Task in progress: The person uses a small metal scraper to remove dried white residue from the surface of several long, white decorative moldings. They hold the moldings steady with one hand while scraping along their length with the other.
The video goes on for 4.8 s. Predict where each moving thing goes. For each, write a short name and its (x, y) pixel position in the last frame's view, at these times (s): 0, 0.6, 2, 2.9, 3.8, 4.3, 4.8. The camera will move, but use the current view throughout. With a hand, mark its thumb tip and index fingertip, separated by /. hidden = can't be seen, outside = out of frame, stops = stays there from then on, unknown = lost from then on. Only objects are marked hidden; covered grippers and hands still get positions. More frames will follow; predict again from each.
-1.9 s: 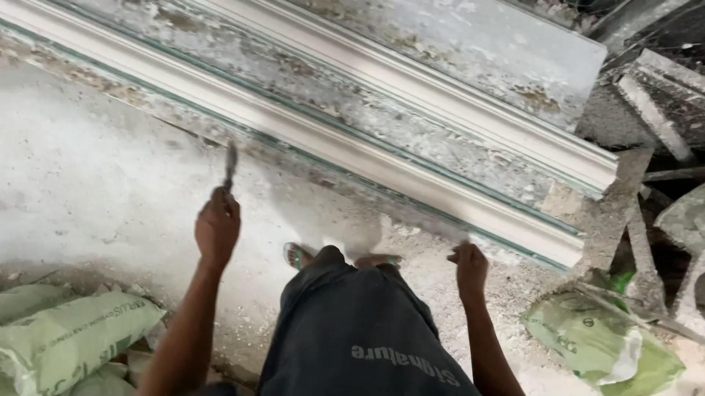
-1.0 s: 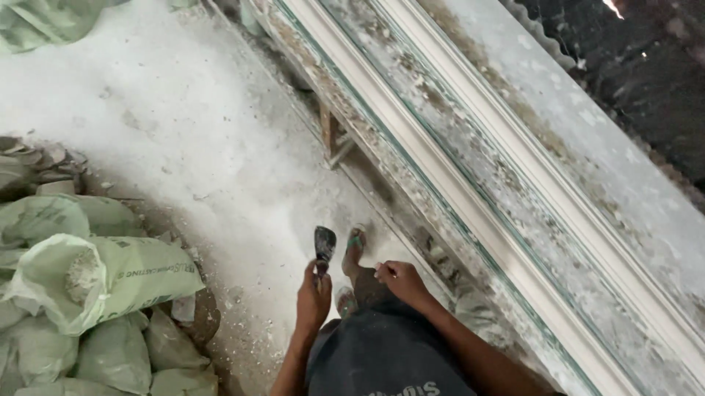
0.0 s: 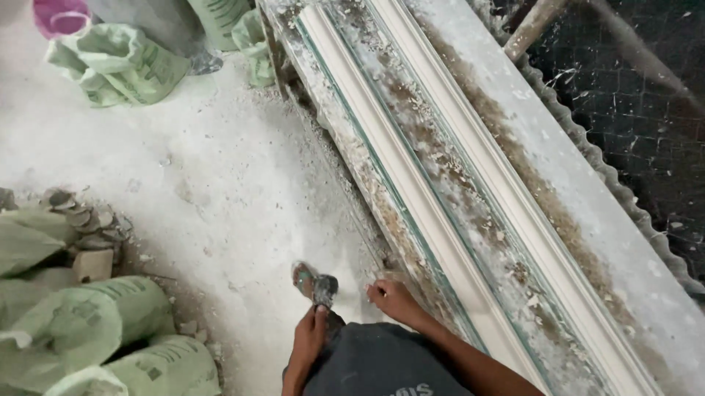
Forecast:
small metal scraper: (324, 299) (293, 235) (405, 89) (378, 39) (359, 18) (391, 46) (393, 51)
left hand: (323, 313)/(324, 317) (292, 235)/(299, 243) (390, 84)/(398, 79) (359, 40)/(367, 36) (346, 7)/(353, 5) (358, 50)/(363, 34) (356, 52)/(362, 32)
right hand: (368, 290)/(373, 299) (335, 261)/(339, 242) (404, 97)/(413, 94) (376, 35)/(379, 37) (359, 26)/(364, 27) (388, 48)/(389, 63) (390, 47)/(393, 67)

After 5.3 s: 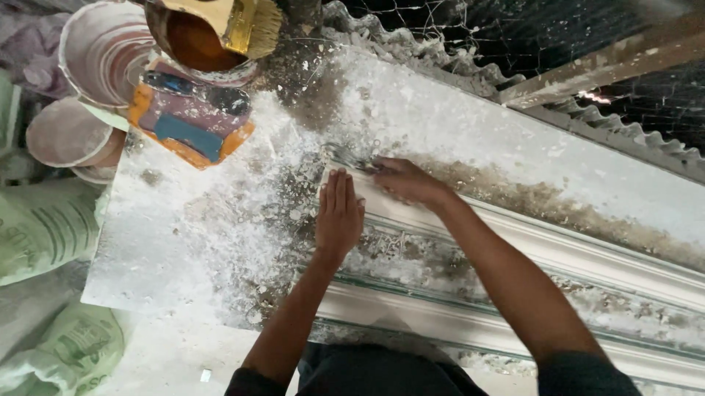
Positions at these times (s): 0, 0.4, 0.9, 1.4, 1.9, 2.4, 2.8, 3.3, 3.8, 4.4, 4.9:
small metal scraper: (361, 164) (389, 172) (407, 177) (351, 172) (339, 143) (447, 176) (366, 146) (410, 166) (446, 186) (474, 195) (373, 139)
left hand: (364, 204)/(347, 177) (363, 203)/(348, 175) (358, 200)/(346, 174) (357, 197)/(361, 181) (325, 153)/(324, 137) (433, 182)/(428, 173) (354, 152)/(352, 140) (397, 170)/(411, 165) (421, 184)/(431, 177) (457, 196)/(457, 194) (360, 143)/(359, 135)
right hand: (375, 180)/(372, 165) (402, 186)/(398, 173) (416, 187)/(411, 174) (372, 211)/(367, 185) (492, 258)/(511, 245) (486, 254)/(507, 240) (489, 256)/(508, 241) (485, 254)/(502, 238) (482, 253)/(503, 238) stops

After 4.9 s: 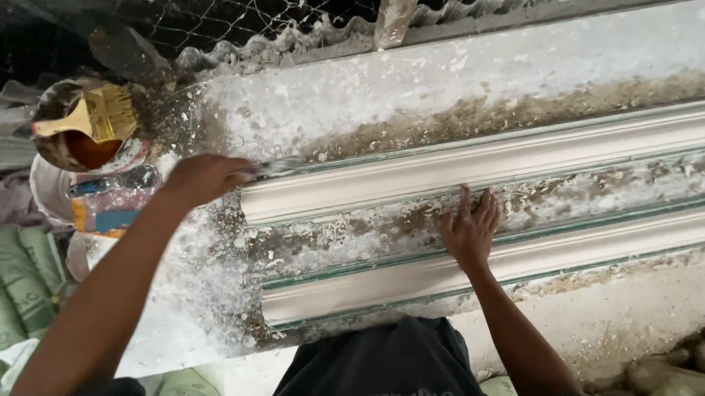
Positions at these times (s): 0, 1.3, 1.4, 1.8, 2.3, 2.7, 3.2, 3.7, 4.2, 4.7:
small metal scraper: (267, 168) (434, 140) (424, 143) (351, 157) (332, 164) (419, 149) (449, 142) (356, 161) (390, 159) (398, 155)
left hand: (251, 180)/(255, 171) (418, 147)/(411, 143) (411, 151)/(404, 152) (341, 161)/(334, 153) (322, 172)/(312, 165) (414, 156)/(410, 152) (433, 156)/(434, 151) (328, 172)/(348, 156) (352, 171)/(376, 157) (373, 161)/(387, 149)
right hand: (448, 211)/(466, 184) (439, 213)/(459, 186) (446, 213)/(462, 186) (545, 192)/(562, 169) (547, 190)/(568, 169) (544, 194)/(566, 171) (545, 192)/(570, 172) (547, 190)/(574, 170) (541, 190)/(568, 169) (540, 192)/(571, 170)

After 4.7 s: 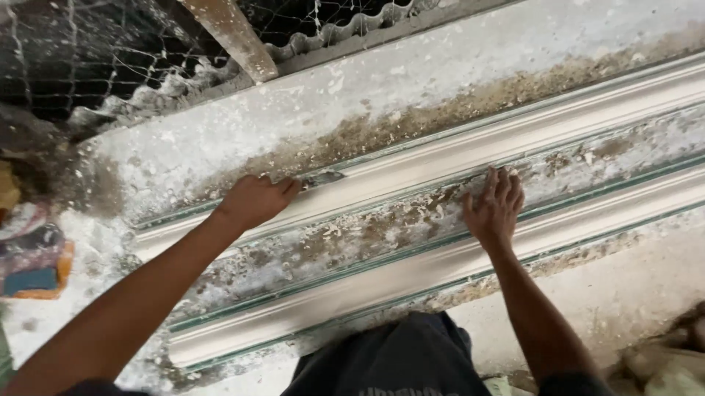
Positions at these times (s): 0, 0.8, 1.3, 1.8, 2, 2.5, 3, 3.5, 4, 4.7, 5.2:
small metal scraper: (312, 180) (315, 157) (370, 153) (395, 135) (490, 111) (377, 165) (445, 134) (476, 116) (363, 158) (591, 84) (468, 139)
left hand: (285, 191)/(301, 177) (299, 168)/(297, 156) (359, 166)/(360, 159) (387, 144)/(381, 136) (473, 120)/(467, 118) (367, 184)/(363, 167) (436, 144)/(434, 139) (462, 123)/(462, 125) (353, 170)/(345, 158) (572, 98)/(565, 101) (439, 156)/(453, 139)
right hand: (468, 192)/(495, 166) (468, 186)/(497, 160) (466, 191)/(487, 166) (451, 192)/(477, 168) (463, 197)/(479, 169) (615, 149)/(626, 125) (621, 148)/(627, 125) (613, 151)/(624, 126) (617, 150)/(626, 126) (617, 157)/(628, 134) (621, 154)/(640, 129)

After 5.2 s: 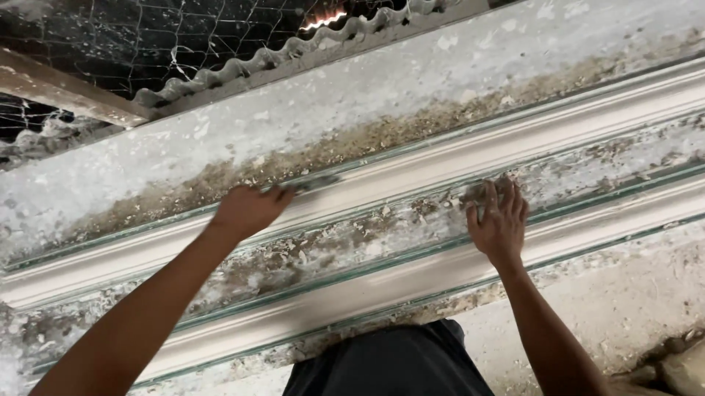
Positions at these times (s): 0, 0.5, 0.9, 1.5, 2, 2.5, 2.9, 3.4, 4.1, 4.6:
small metal scraper: (307, 185) (416, 153) (304, 184) (462, 122) (400, 148) (393, 151) (423, 138) (475, 134) (613, 103) (434, 133)
left hand: (272, 202)/(291, 185) (398, 162)/(396, 163) (262, 198)/(285, 181) (442, 120)/(440, 126) (384, 162)/(387, 149) (376, 167)/(379, 157) (415, 137)/(392, 161) (467, 140)/(464, 141) (590, 117)/(584, 119) (419, 144)/(414, 129)
right hand: (471, 204)/(491, 179) (475, 209)/(485, 185) (469, 210)/(489, 186) (471, 223)/(469, 196) (586, 169)/(613, 141) (596, 168)/(614, 142) (593, 167)/(622, 140) (594, 172)/(616, 149) (596, 175)/(624, 146) (587, 172)/(616, 144)

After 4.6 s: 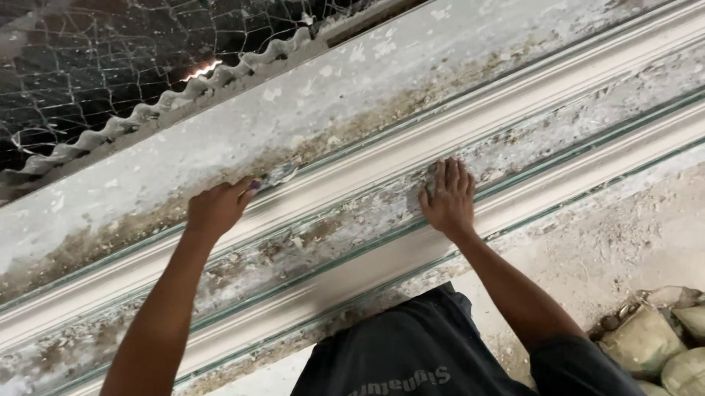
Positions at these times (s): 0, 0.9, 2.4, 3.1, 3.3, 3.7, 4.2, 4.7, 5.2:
small metal scraper: (270, 179) (313, 176) (435, 122) (437, 125) (548, 73) (415, 128) (441, 115) (492, 93) (492, 94)
left hand: (253, 194)/(251, 179) (313, 200)/(315, 185) (421, 133)/(418, 119) (422, 142)/(423, 129) (527, 90)/(524, 92) (406, 142)/(399, 142) (431, 129)/(421, 128) (479, 110)/(471, 109) (483, 104)/(485, 111)
right hand: (424, 188)/(443, 159) (546, 126)/(563, 102) (542, 135)/(562, 107) (543, 139)/(568, 112) (536, 147)/(561, 116) (540, 143)/(563, 117) (544, 145)/(567, 118) (536, 162)/(540, 137) (610, 119)/(635, 89)

